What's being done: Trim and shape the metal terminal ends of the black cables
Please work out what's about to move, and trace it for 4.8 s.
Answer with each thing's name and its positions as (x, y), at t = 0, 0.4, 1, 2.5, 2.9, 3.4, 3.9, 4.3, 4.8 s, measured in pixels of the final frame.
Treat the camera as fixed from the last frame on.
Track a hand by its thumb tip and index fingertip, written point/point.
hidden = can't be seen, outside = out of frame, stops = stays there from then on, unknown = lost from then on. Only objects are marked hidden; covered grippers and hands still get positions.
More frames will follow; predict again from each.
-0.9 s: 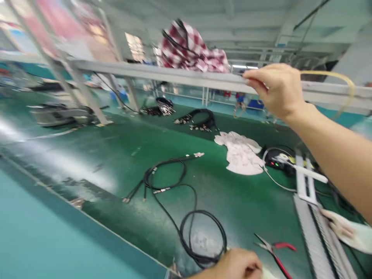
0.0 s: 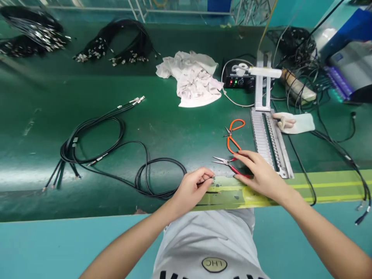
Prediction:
red-handled pliers: (231, 165) (241, 170) (237, 194) (240, 204) (238, 201) (242, 211) (241, 213) (240, 215) (237, 178)
left hand: (212, 180)/(214, 179) (210, 185)/(217, 186) (208, 192)/(214, 195) (209, 197)/(213, 203) (208, 194)/(213, 201) (208, 205)/(208, 214) (208, 210)/(209, 217) (206, 211)/(208, 219) (205, 195)/(210, 197)
right hand: (239, 176)/(234, 157) (246, 178)/(236, 167) (250, 199)/(232, 187) (245, 212)/(238, 201) (242, 213)/(239, 202) (247, 227)/(240, 216) (249, 227)/(239, 222) (245, 227)/(243, 227) (241, 190)/(237, 175)

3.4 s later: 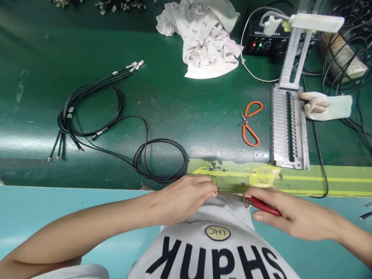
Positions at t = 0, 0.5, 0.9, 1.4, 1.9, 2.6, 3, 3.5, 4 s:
red-handled pliers: (251, 201) (252, 205) (250, 206) (248, 166) (240, 163) (248, 159) (242, 163) (245, 163) (249, 171)
left hand: (216, 194)/(214, 201) (215, 198)/(215, 204) (213, 199)/(214, 205) (212, 182)/(217, 183) (218, 177)/(221, 176) (218, 178)/(221, 179) (214, 173)/(220, 173) (217, 172)/(221, 173) (213, 168)/(218, 171)
right hand: (255, 217)/(246, 204) (258, 218)/(246, 210) (254, 218)/(249, 216) (250, 178)/(247, 163) (240, 177)/(239, 154) (228, 178)/(225, 177) (244, 183)/(245, 159) (252, 172)/(247, 166) (248, 183)/(242, 169)

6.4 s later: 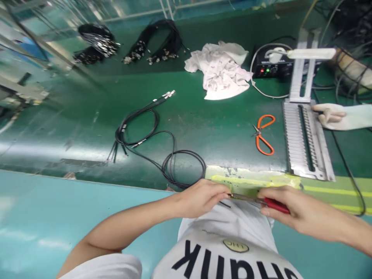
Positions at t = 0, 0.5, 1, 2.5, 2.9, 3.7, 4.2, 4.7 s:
red-handled pliers: hidden (263, 201) (269, 181) (243, 125) (240, 129) (241, 126) stops
coiled black cable: (183, 169) (187, 168) (189, 164) (186, 145) (183, 148) (182, 148) (184, 147) (185, 146)
left hand: (228, 198)/(231, 203) (230, 196)/(230, 201) (233, 173)/(232, 180) (229, 140)/(231, 144) (230, 142)/(230, 146) (229, 141)/(227, 146) (229, 140)/(229, 145) (229, 141)/(230, 145)

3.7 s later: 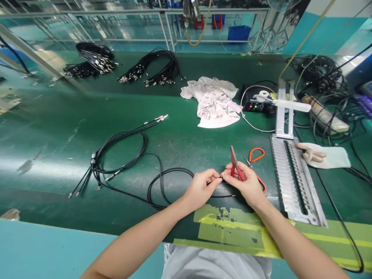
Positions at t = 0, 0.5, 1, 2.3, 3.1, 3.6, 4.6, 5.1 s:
red-handled pliers: (235, 166) (236, 165) (237, 165) (237, 168) (230, 175) (232, 170) (235, 173) (234, 175)
left hand: (222, 180)/(220, 183) (223, 178)/(222, 183) (223, 180)/(223, 183) (222, 178)/(222, 180) (214, 167)/(213, 160) (217, 169)/(218, 169) (225, 181)/(223, 184) (225, 187)/(219, 184)

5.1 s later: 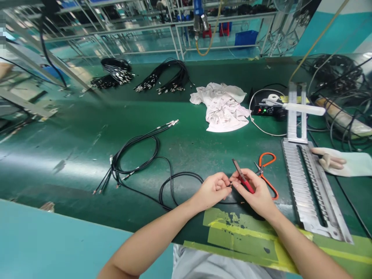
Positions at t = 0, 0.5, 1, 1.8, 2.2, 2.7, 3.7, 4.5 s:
red-handled pliers: (244, 178) (243, 178) (247, 170) (242, 175) (240, 177) (244, 174) (247, 181) (247, 185)
coiled black cable: (181, 191) (178, 191) (176, 187) (179, 186) (180, 187) (178, 186) (178, 184) (179, 182)
left hand: (234, 191)/(229, 187) (232, 187)/(229, 187) (226, 180)/(226, 180) (229, 182)/(230, 181) (231, 182)/(232, 183) (223, 174)/(227, 175) (224, 176)/(226, 181) (224, 182)/(226, 189)
right hand: (233, 183)/(234, 176) (233, 182)/(235, 176) (239, 173)/(240, 168) (235, 179)/(235, 172) (235, 179)/(233, 175) (247, 179)/(241, 172) (247, 184)/(244, 178) (246, 188)/(245, 185)

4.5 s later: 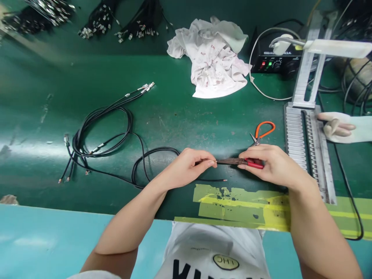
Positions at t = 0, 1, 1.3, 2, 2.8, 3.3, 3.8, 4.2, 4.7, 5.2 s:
red-handled pliers: (242, 162) (241, 162) (242, 161) (243, 161) (233, 166) (234, 162) (244, 143) (253, 145) (238, 162) (238, 165)
coiled black cable: (155, 166) (154, 165) (151, 168) (122, 186) (136, 180) (137, 179) (154, 175) (153, 175) (151, 171) (152, 169)
left hand: (214, 162)/(217, 168) (211, 163)/(212, 169) (211, 164)/(212, 168) (181, 178)/(178, 183) (201, 171)/(204, 174) (204, 170)/(208, 168) (216, 162)/(219, 153) (221, 167)/(224, 165) (213, 164)/(218, 164) (214, 166)/(218, 168)
right hand: (241, 166)/(239, 163) (241, 167)/(240, 164) (242, 166)/(241, 163) (240, 167)/(240, 162) (233, 171)/(231, 164) (235, 167)/(233, 157) (242, 149)/(243, 139) (251, 154)/(250, 142) (241, 167)/(235, 160) (240, 170)/(234, 162)

